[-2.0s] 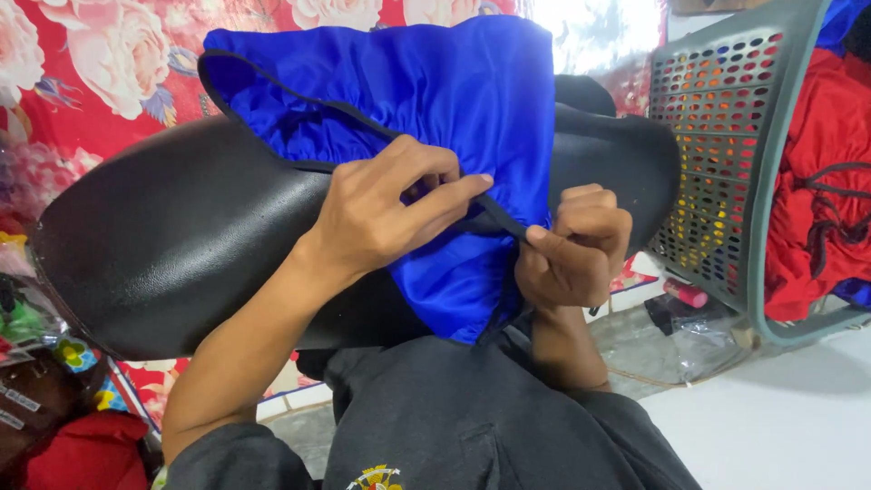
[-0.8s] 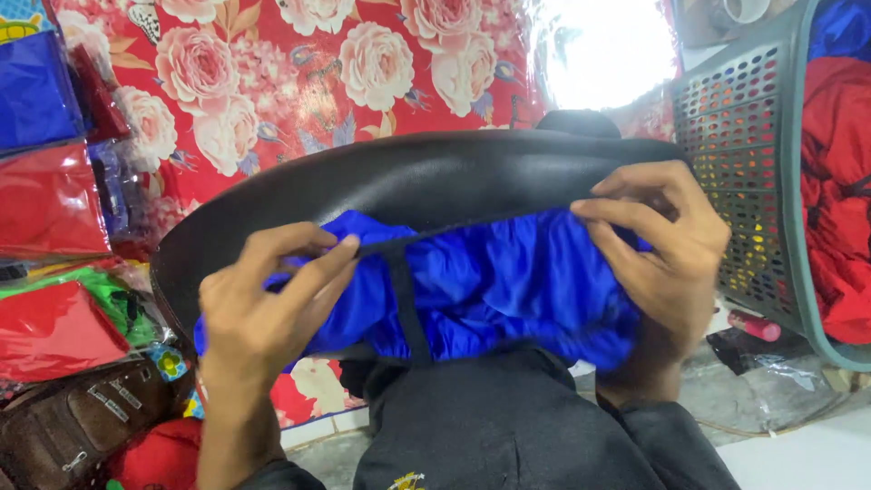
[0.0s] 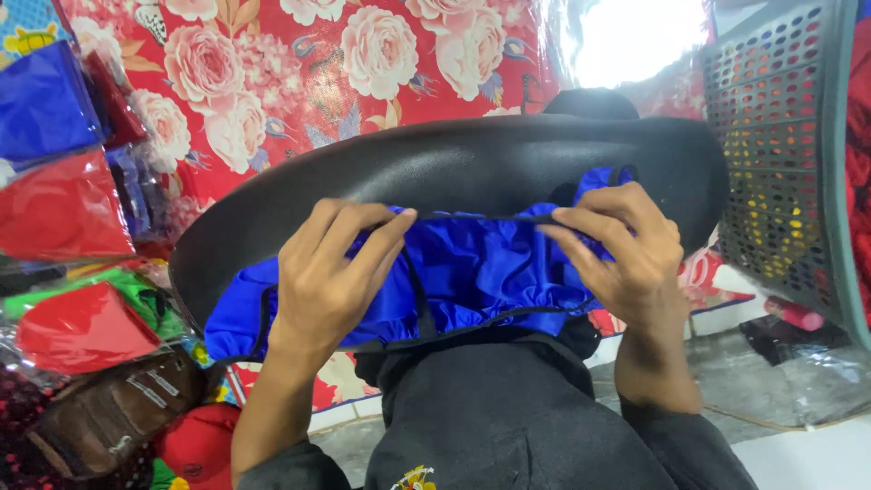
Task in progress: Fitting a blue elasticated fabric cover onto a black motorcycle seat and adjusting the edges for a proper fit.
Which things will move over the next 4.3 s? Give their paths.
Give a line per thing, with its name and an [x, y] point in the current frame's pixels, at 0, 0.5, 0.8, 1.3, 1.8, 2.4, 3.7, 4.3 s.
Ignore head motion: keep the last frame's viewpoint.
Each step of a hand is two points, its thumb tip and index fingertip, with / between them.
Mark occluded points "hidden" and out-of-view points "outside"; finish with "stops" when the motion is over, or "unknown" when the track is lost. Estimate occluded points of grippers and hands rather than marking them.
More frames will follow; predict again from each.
blue elasticated fabric seat cover: [442, 272] [449, 254] [428, 259] [411, 263] [422, 271] [432, 265] [461, 251] [425, 263]
left hand: [403, 214]/[405, 218] [342, 257]/[373, 265] [333, 266]/[364, 268] [369, 237]/[370, 245] [390, 224]/[390, 228] [403, 231]/[406, 219] [443, 210]/[460, 212] [396, 229]/[411, 239]
right hand: [554, 224]/[561, 214] [621, 192]/[615, 210] [626, 198]/[612, 215] [529, 200]/[532, 207] [513, 208]/[513, 214] [524, 209]/[513, 211] [547, 203]/[548, 203] [590, 208]/[591, 224]

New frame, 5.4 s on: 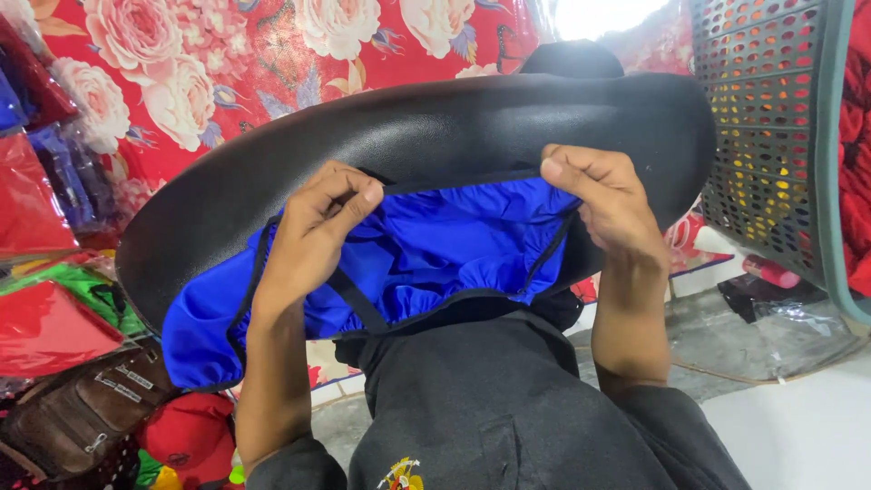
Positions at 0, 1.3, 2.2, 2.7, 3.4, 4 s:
blue elasticated fabric seat cover: [395, 259] [377, 255] [388, 242] [381, 249] [381, 242] [385, 238]
left hand: [377, 188]/[384, 200] [464, 225]/[460, 214] [291, 167]/[303, 183] [379, 192]/[389, 189] [373, 196]/[374, 191] [335, 214]/[330, 168]
right hand: [556, 163]/[555, 197] [532, 207]/[534, 225] [620, 140]/[605, 157] [521, 189]/[522, 193] [565, 167]/[547, 180] [571, 153]/[586, 168]

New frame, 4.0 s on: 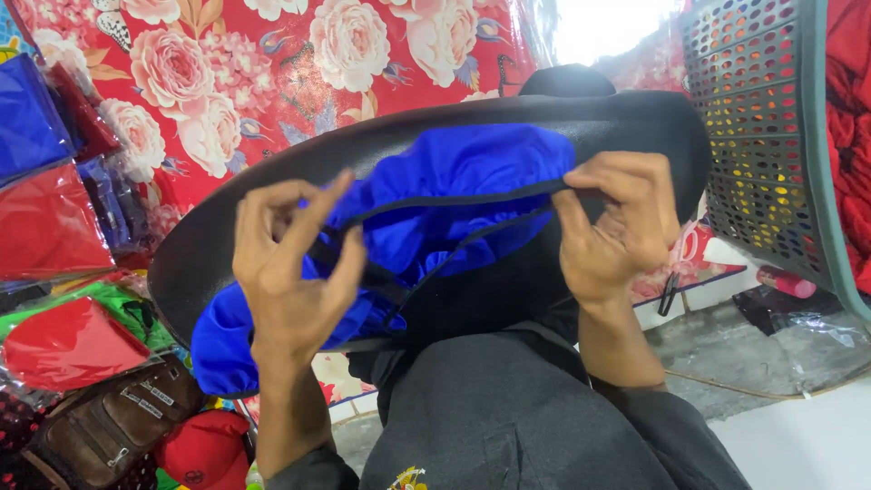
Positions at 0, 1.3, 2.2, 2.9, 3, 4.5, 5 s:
blue elasticated fabric seat cover: [392, 238] [403, 223] [471, 185] [474, 175] [476, 176] [484, 189] [484, 189]
left hand: [347, 219]/[343, 177] [365, 182]/[357, 201] [352, 212]/[344, 213] [364, 214]/[362, 222] [370, 213]/[368, 222] [367, 202]/[372, 230] [362, 198]/[368, 223]
right hand: [557, 159]/[571, 171] [504, 161]/[503, 122] [500, 174]/[504, 153] [544, 172]/[531, 174] [538, 172]/[525, 170] [566, 175]/[571, 210] [571, 169]/[569, 193]

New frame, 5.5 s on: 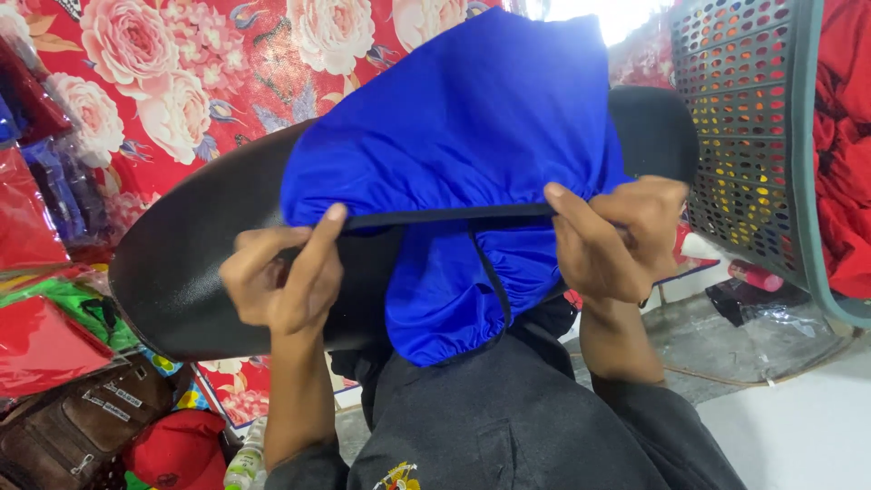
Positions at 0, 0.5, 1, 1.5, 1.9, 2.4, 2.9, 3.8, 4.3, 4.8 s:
blue elasticated fabric seat cover: [465, 170] [475, 168] [478, 171] [476, 169] [472, 166] [459, 176] [458, 176] [464, 170] [475, 164] [460, 187]
left hand: [303, 211]/[348, 208] [461, 206]/[469, 206] [407, 196]/[411, 206] [367, 225]/[364, 236] [387, 203]/[407, 206] [386, 162]/[380, 206] [379, 155]/[378, 197] [437, 203]/[453, 189] [439, 145]/[466, 160] [514, 152]/[519, 139]
right hand: [580, 185]/[546, 194] [513, 201]/[538, 216] [575, 192]/[571, 199] [629, 199]/[615, 202] [576, 179]/[586, 181] [572, 150]/[574, 185] [572, 142]/[573, 180] [568, 175]/[550, 189] [569, 189]/[566, 184] [564, 185]/[577, 175]

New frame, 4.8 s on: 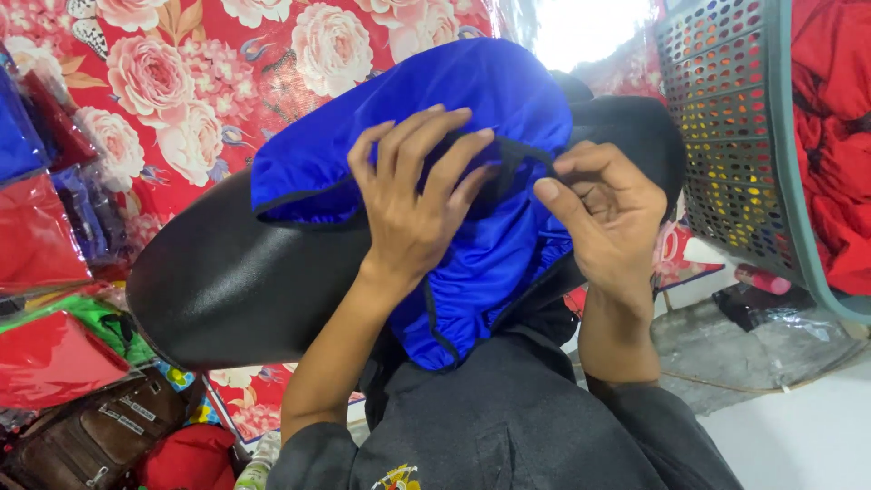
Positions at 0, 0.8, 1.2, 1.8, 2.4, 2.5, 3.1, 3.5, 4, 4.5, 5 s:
blue elasticated fabric seat cover: [442, 184] [446, 177] [434, 183] [428, 193] [423, 190] [426, 188] [422, 191] [392, 212] stops
left hand: [488, 148]/[489, 133] [468, 165]/[448, 196] [425, 168]/[403, 211] [369, 200]/[358, 247] [413, 230]/[404, 221] [416, 234]/[416, 215] [354, 251]/[365, 262] [345, 289]/[323, 322] [357, 263]/[356, 263] [347, 267]/[368, 269] [365, 219]/[360, 235]
right hand: [543, 180]/[555, 170] [518, 183]/[511, 181] [536, 209]/[548, 187] [574, 191]/[563, 191] [564, 196]/[548, 189] [561, 208]/[541, 199] [581, 186]/[579, 200] [550, 222]/[565, 215] [542, 203]/[541, 226] [560, 210]/[561, 229] [530, 200]/[539, 212]

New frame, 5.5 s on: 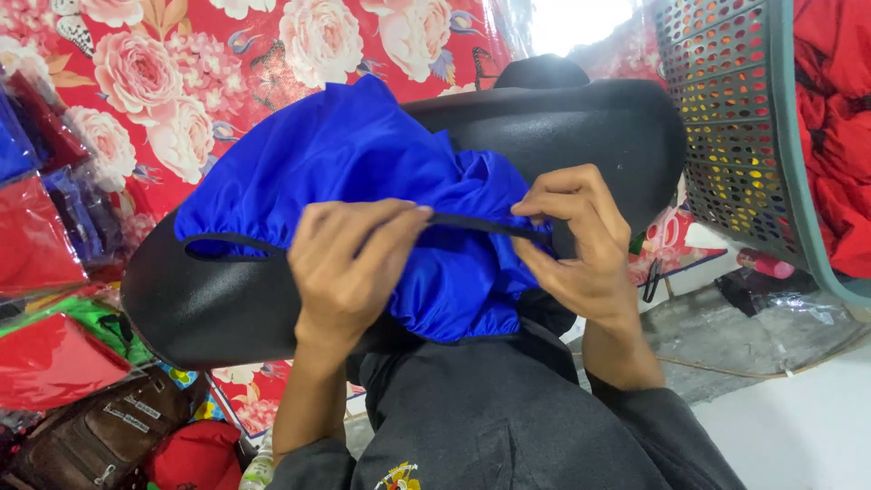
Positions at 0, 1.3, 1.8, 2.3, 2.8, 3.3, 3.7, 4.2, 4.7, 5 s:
blue elasticated fabric seat cover: [381, 201] [381, 207] [384, 210] [381, 208] [375, 196] [392, 185] [383, 189] [376, 194] [375, 193] [369, 192]
left hand: [416, 207]/[423, 215] [365, 223]/[369, 214] [319, 254]/[336, 257] [371, 237]/[371, 230] [415, 166]/[424, 177] [332, 196]/[365, 203] [307, 205]/[326, 209] [376, 217]/[377, 223] [345, 182]/[352, 211] [394, 229]/[398, 221]
right hand: [513, 211]/[514, 207] [527, 215]/[525, 205] [560, 218]/[554, 234] [523, 183]/[528, 196] [497, 226]/[517, 220] [636, 209]/[602, 217] [582, 189]/[569, 204] [526, 210]/[523, 215] [548, 162]/[547, 196] [522, 210]/[518, 190]

